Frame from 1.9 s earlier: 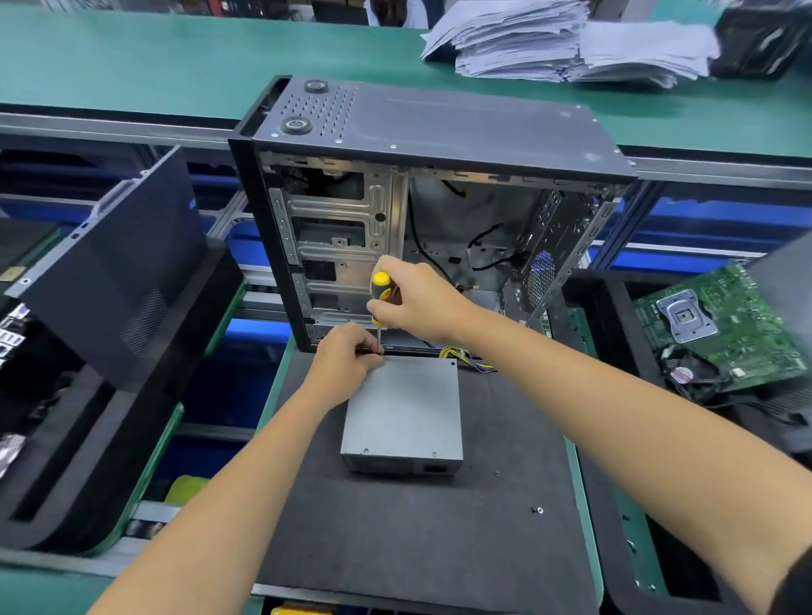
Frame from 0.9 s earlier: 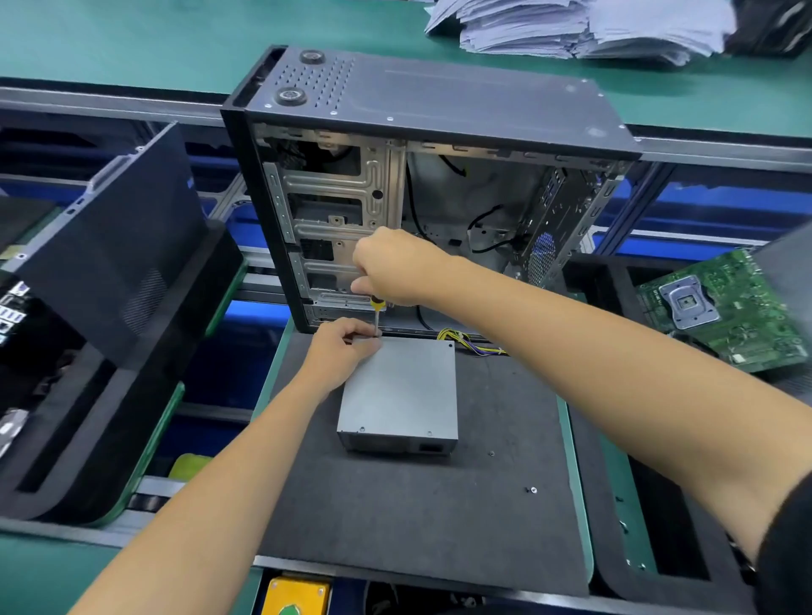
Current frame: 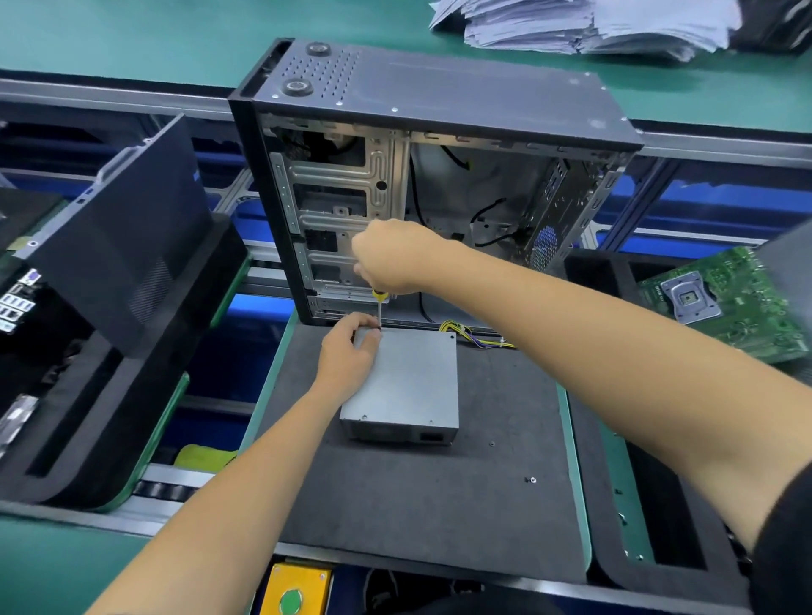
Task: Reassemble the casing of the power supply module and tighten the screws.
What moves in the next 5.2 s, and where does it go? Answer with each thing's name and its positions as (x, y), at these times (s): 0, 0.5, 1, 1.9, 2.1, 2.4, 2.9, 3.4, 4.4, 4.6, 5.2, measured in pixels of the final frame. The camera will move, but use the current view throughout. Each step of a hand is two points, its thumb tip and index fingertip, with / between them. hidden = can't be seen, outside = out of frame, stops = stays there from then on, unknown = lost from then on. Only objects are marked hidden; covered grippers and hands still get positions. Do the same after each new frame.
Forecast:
yellow and black screwdriver: (381, 293) (377, 301) (375, 301) (374, 296) (374, 295) (373, 300) (380, 306) (377, 299) (522, 307) (554, 365) (531, 397)
left hand: (374, 329)/(379, 326) (369, 330)/(378, 330) (372, 330)/(378, 333) (369, 328)/(377, 327) (370, 328)/(376, 329) (372, 329)/(377, 332) (372, 329)/(378, 328) (371, 334)/(376, 331) (478, 353)/(479, 358) (488, 376)/(491, 377) (482, 379)/(483, 378)
right hand: (362, 257)/(374, 258) (365, 263)/(377, 258) (365, 263)/(377, 260) (379, 271)/(380, 270) (366, 265)/(376, 261) (370, 276)/(372, 273) (376, 282)/(380, 273) (356, 271)/(369, 263) (467, 270)/(490, 278) (515, 325)/(519, 325) (516, 369)/(519, 371)

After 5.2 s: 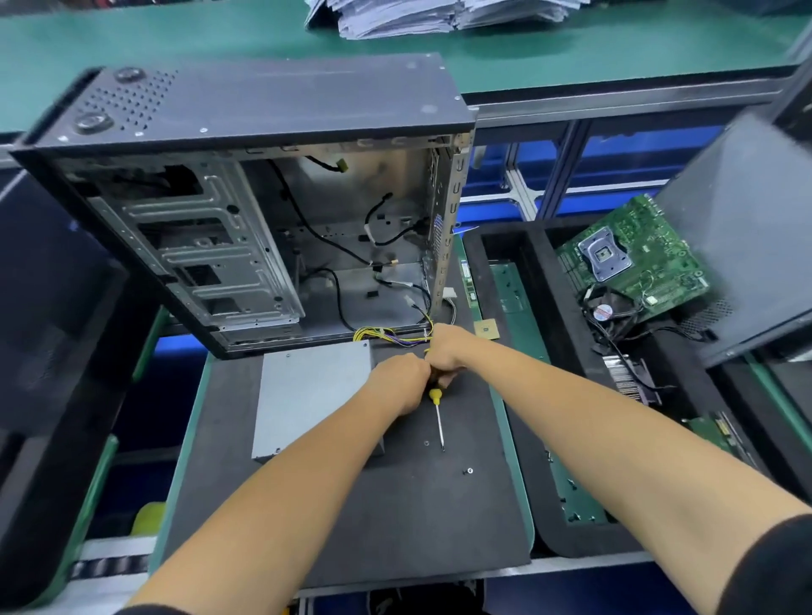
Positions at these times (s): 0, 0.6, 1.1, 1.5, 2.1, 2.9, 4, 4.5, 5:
grey metal power supply cover: (312, 396) (312, 406) (304, 405) (306, 409) (303, 420) (309, 421) (314, 402) (304, 363) (298, 345)
power supply base with circuit board and wires: (374, 448) (374, 448) (374, 448) (362, 441) (359, 447) (337, 462) (333, 458) (279, 443) (279, 443)
left hand: (407, 378)/(410, 377) (331, 386)/(313, 332) (294, 472)/(258, 361) (301, 462)/(265, 390) (301, 471)/(278, 403) (307, 469)/(294, 435) (285, 467)/(288, 418) (257, 354)/(267, 324) (248, 347)/(263, 316)
right hand: (438, 362)/(439, 364) (311, 348)/(328, 345) (266, 354)/(304, 353) (247, 352)/(302, 337) (239, 357)/(293, 359) (245, 353)/(296, 361) (223, 346)/(289, 350) (260, 254)/(271, 279) (301, 232)/(330, 281)

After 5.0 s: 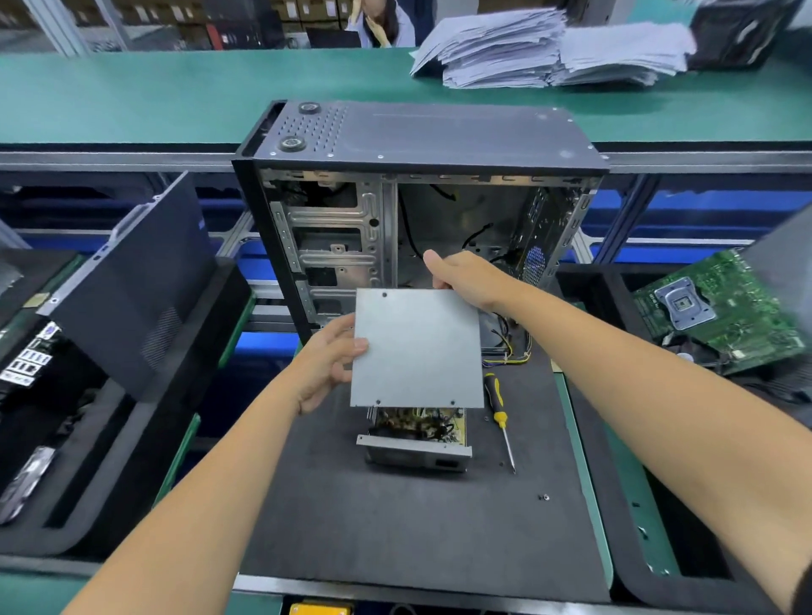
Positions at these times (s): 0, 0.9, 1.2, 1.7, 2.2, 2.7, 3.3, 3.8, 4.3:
grey metal power supply cover: (417, 347) (411, 307) (389, 312) (366, 338) (364, 359) (380, 386) (368, 408) (352, 410) (365, 406)
power supply base with circuit board and wires: (417, 429) (417, 429) (417, 429) (417, 429) (426, 428) (432, 452) (421, 488) (409, 485) (386, 498)
left hand: (369, 344)/(371, 321) (352, 301)/(371, 306) (338, 304)/(362, 314) (332, 319)/(346, 333) (338, 335)/(348, 355) (363, 352)/(371, 367) (349, 374)/(358, 395) (329, 375)/(341, 395) (334, 370)/(347, 386)
right hand: (424, 249)/(441, 295) (445, 275)/(439, 295) (423, 284)/(426, 306) (449, 311)/(456, 323) (458, 353)/(462, 352) (467, 367)/(463, 367) (456, 386)/(450, 375) (440, 373)/(433, 363) (418, 335)/(448, 398)

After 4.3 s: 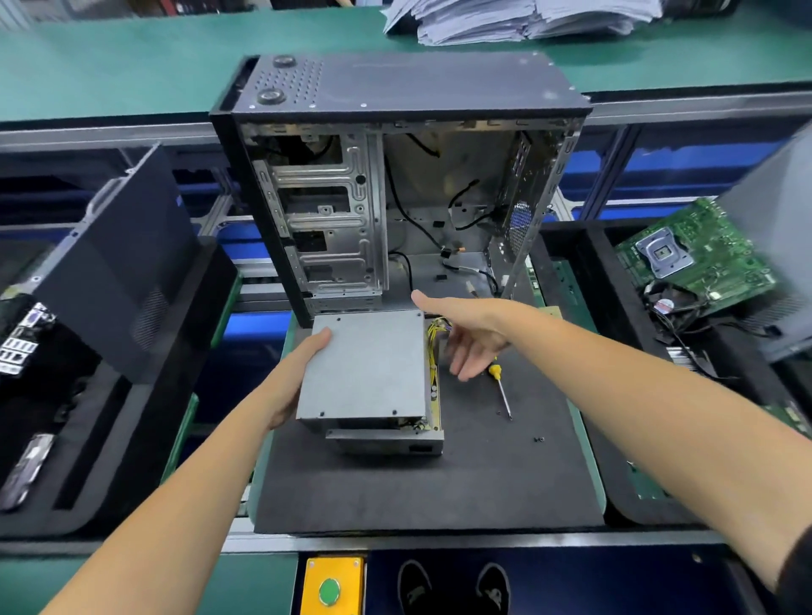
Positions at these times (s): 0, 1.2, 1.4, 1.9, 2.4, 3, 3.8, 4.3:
grey metal power supply cover: (364, 364) (382, 384) (383, 387) (384, 384) (386, 386) (386, 387) (393, 371) (392, 371)
left hand: (331, 330)/(345, 348) (353, 355)/(362, 374) (353, 358)/(361, 377) (355, 354)/(362, 377) (360, 350)/(364, 382) (358, 352)/(357, 385) (362, 335)/(351, 359) (353, 336)/(342, 363)
right hand: (412, 290)/(445, 352) (416, 373)/(428, 393) (416, 379)/(423, 391) (416, 377)/(424, 386) (411, 369)/(421, 379) (411, 367)/(420, 381) (417, 355)/(425, 370) (417, 355)/(424, 365)

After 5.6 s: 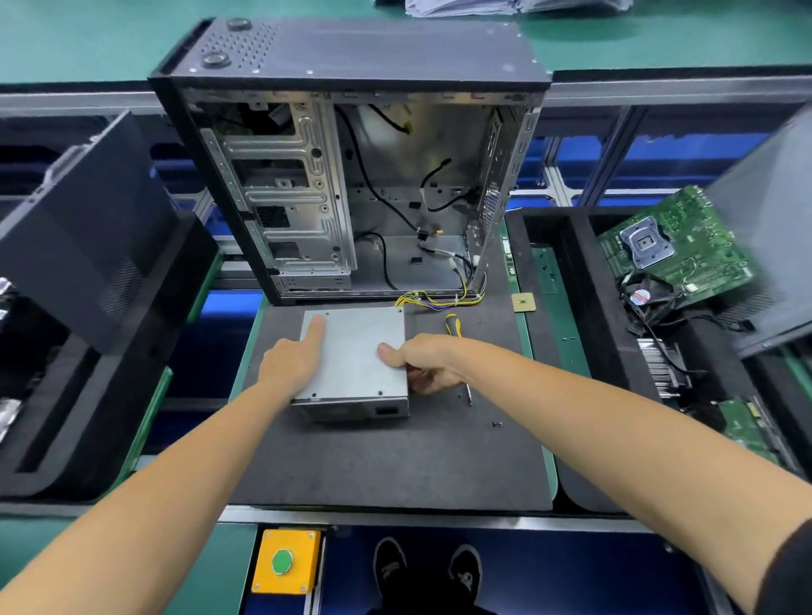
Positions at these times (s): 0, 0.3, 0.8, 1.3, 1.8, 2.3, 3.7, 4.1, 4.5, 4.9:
grey metal power supply cover: (351, 353) (352, 354) (353, 356) (356, 365) (359, 353) (361, 356) (365, 354) (348, 338) (330, 323) (330, 327)
power supply base with circuit board and wires: (354, 410) (354, 410) (354, 410) (353, 411) (315, 399) (317, 400) (316, 400) (314, 283) (298, 265) (294, 267)
left hand: (318, 317)/(290, 350) (315, 317)/(292, 351) (316, 323)/(316, 350) (342, 371)/(334, 387) (274, 318)/(305, 344) (306, 377)/(302, 352) (307, 325)/(317, 333) (286, 290)/(291, 293) (276, 290)/(278, 285) (280, 285)/(283, 265)
right hand: (377, 349)/(390, 363) (376, 350)/(388, 369) (376, 357)/(411, 387) (280, 344)/(311, 330) (313, 295)/(349, 290) (277, 349)/(318, 337) (340, 303)/(341, 309) (345, 279)/(344, 274) (351, 270)/(356, 255) (333, 273)/(348, 264)

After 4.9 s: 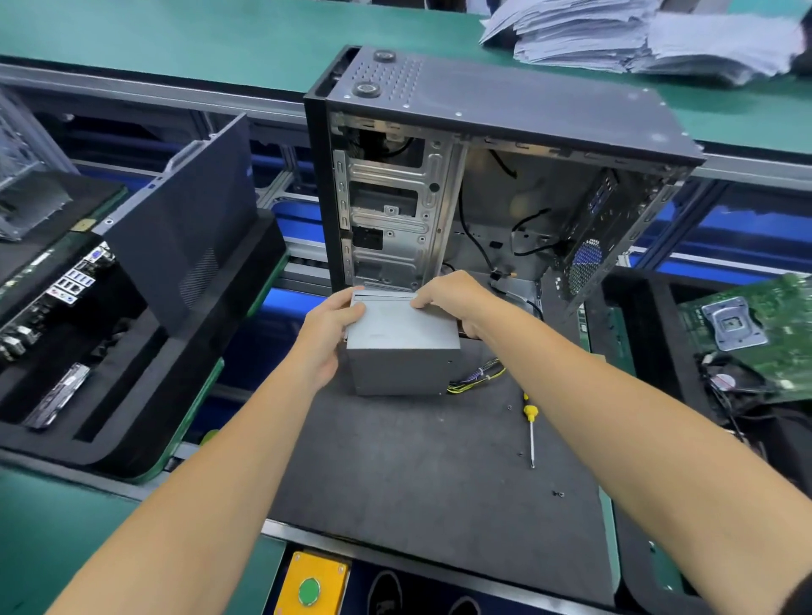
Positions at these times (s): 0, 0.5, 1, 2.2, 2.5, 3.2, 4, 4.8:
grey metal power supply cover: (403, 358) (402, 363) (399, 365) (393, 358) (389, 362) (388, 366) (391, 367) (395, 379)
power supply base with circuit board and wires: (390, 295) (370, 292) (364, 290) (382, 290) (371, 285) (366, 289) (378, 299) (357, 301)
left hand: (364, 308)/(370, 287) (364, 304)/(370, 289) (364, 305)/(372, 293) (384, 367)/(369, 286) (377, 360)/(377, 299) (367, 351)/(359, 295) (370, 306)/(372, 298) (350, 299)/(384, 300)
right hand: (418, 305)/(429, 297) (366, 368)/(387, 300) (362, 364)/(386, 309) (409, 375)/(411, 296) (386, 368)/(396, 304) (376, 366)/(385, 304) (390, 369)/(409, 314) (350, 372)/(381, 311)

